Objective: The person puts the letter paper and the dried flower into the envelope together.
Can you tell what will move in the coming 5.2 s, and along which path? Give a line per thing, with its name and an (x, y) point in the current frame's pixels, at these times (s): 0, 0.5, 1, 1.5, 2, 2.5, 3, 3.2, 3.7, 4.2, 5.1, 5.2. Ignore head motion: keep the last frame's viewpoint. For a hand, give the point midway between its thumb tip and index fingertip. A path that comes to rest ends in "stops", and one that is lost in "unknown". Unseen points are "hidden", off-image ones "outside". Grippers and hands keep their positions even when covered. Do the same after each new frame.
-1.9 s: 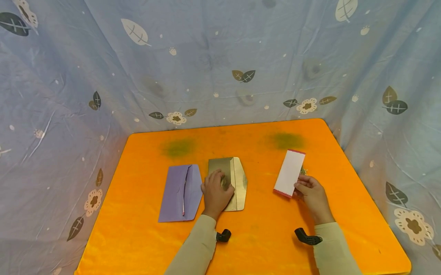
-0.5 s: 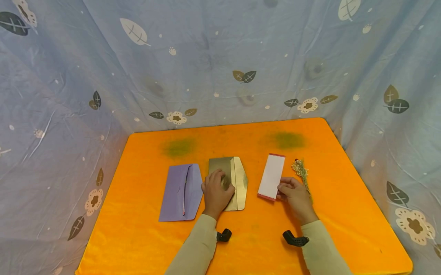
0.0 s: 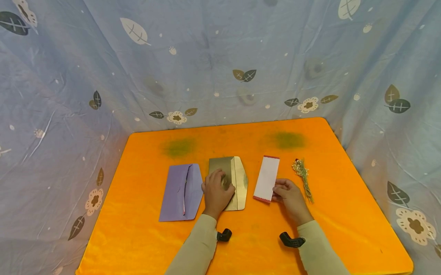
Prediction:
white folded letter paper with red edges: (267, 179) (260, 180) (252, 181) (248, 182) (243, 185) (241, 186) (238, 186) (238, 186) (237, 184) (235, 182) stops
right hand: (276, 185) (270, 186) (261, 187) (256, 188) (251, 191) (249, 191) (246, 191) (245, 190) (242, 190) (240, 190) (236, 189) (235, 189)

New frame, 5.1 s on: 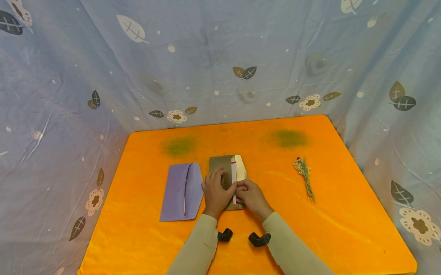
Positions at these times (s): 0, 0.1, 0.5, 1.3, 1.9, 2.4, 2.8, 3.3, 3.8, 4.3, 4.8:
right hand: (236, 189) (236, 189) (235, 188) (236, 188) (236, 188) (240, 187) (246, 184) (250, 184) (255, 183) (264, 180) (273, 177)

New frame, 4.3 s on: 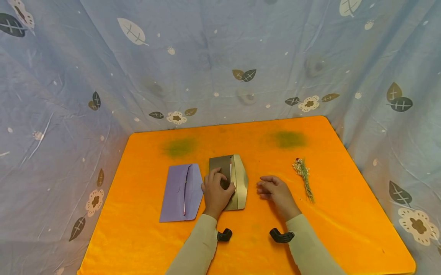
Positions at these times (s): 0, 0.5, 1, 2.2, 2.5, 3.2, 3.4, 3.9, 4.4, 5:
small dried flower bunch: (305, 177) (305, 177) (305, 177) (307, 176) (305, 174) (299, 174) (299, 174) (296, 175) (292, 175) (283, 175)
right hand: (263, 181) (273, 178) (287, 172) (315, 173) (311, 174) (303, 175) (304, 174) (300, 173) (297, 174) (287, 174)

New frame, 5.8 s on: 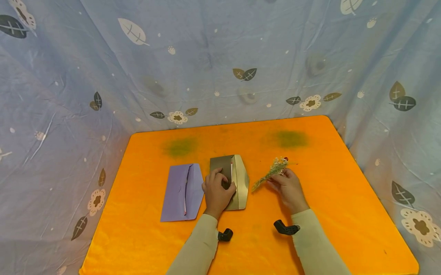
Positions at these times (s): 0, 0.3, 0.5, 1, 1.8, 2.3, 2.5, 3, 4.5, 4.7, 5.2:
small dried flower bunch: (271, 173) (266, 174) (263, 175) (258, 176) (252, 177) (247, 179) (245, 179) (242, 179) (235, 173) stops
right hand: (277, 175) (271, 175) (268, 174) (263, 173) (257, 175) (251, 181) (250, 181) (250, 176) (237, 180) (237, 178) (233, 178)

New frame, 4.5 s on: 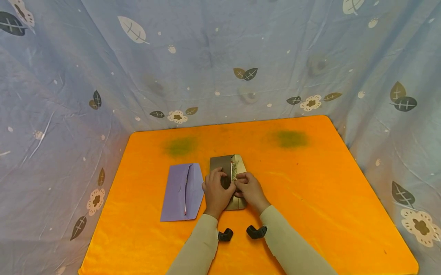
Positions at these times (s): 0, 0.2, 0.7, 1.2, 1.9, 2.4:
right hand: (237, 180) (237, 178) (233, 177) (229, 180) (242, 183) (246, 184)

